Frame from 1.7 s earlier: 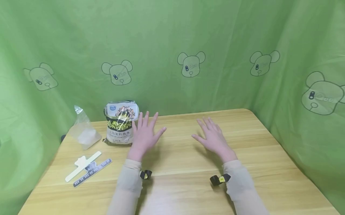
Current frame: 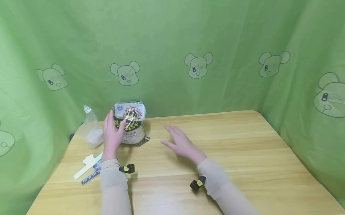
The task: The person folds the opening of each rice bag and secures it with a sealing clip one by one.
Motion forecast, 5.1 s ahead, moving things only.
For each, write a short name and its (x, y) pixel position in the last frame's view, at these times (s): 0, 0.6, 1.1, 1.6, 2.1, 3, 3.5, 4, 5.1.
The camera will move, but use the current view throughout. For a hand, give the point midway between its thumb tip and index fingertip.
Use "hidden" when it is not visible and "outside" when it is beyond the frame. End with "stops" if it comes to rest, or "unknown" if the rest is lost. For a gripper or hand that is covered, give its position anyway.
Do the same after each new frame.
printed rice bag with black and yellow label: (129, 124) (130, 123) (129, 123) (129, 124) (130, 123) (137, 122) (142, 122) (147, 122) (161, 122)
left hand: (127, 114) (128, 116) (127, 116) (127, 115) (125, 115) (135, 114) (141, 114) (146, 116) (162, 118)
right hand: (171, 131) (159, 121) (150, 119) (149, 119) (149, 120) (157, 121) (161, 122) (166, 121) (180, 119)

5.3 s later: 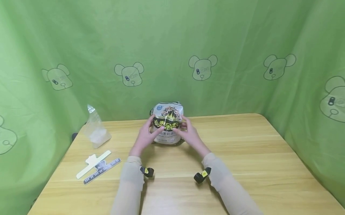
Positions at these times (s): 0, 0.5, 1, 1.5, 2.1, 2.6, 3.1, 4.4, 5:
printed rice bag with black and yellow label: (167, 123) (173, 124) (179, 125) (186, 128) (194, 130) (200, 131) (206, 133) stops
left hand: (168, 120) (173, 122) (179, 123) (186, 125) (194, 129) (200, 132) (205, 134) (194, 130) (191, 123)
right hand: (186, 121) (191, 122) (198, 123) (206, 125) (215, 128) (223, 129) (230, 131) (238, 124) (229, 115)

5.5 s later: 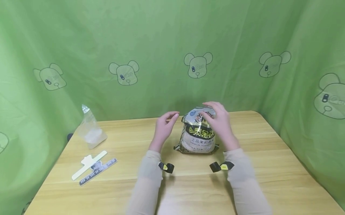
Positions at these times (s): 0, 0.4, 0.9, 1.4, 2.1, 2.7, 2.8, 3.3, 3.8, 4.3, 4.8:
left hand: (187, 113) (190, 111) (196, 111) (197, 113) (198, 114) (198, 114) (198, 114) (198, 115) (198, 114) (201, 112) (210, 108)

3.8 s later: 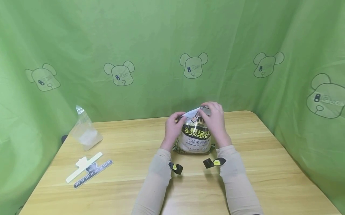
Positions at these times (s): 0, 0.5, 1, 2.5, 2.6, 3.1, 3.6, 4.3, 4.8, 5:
left hand: (194, 114) (197, 112) (206, 109) (191, 115) (190, 115) (189, 116) (189, 116) (181, 112) (173, 108) (171, 108)

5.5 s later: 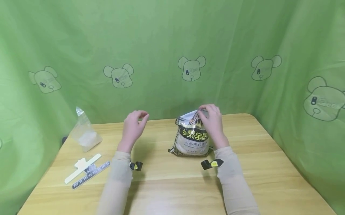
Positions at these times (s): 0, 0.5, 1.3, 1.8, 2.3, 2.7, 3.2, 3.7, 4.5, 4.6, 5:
left hand: (157, 115) (144, 121) (124, 138) (115, 147) (108, 154) (104, 162) (103, 167) (103, 167) (105, 166) (104, 166) (106, 162)

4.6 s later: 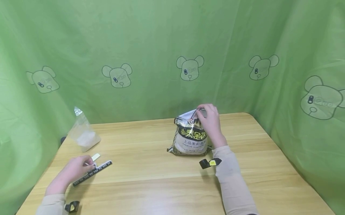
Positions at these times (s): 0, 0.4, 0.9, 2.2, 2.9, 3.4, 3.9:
dark piano-pattern sealing clip: (93, 171) (93, 169) (98, 164) (131, 133) (147, 122) (156, 116) (163, 116)
left hand: (103, 166) (105, 162) (110, 158) (142, 130) (156, 118) (164, 113) (172, 114)

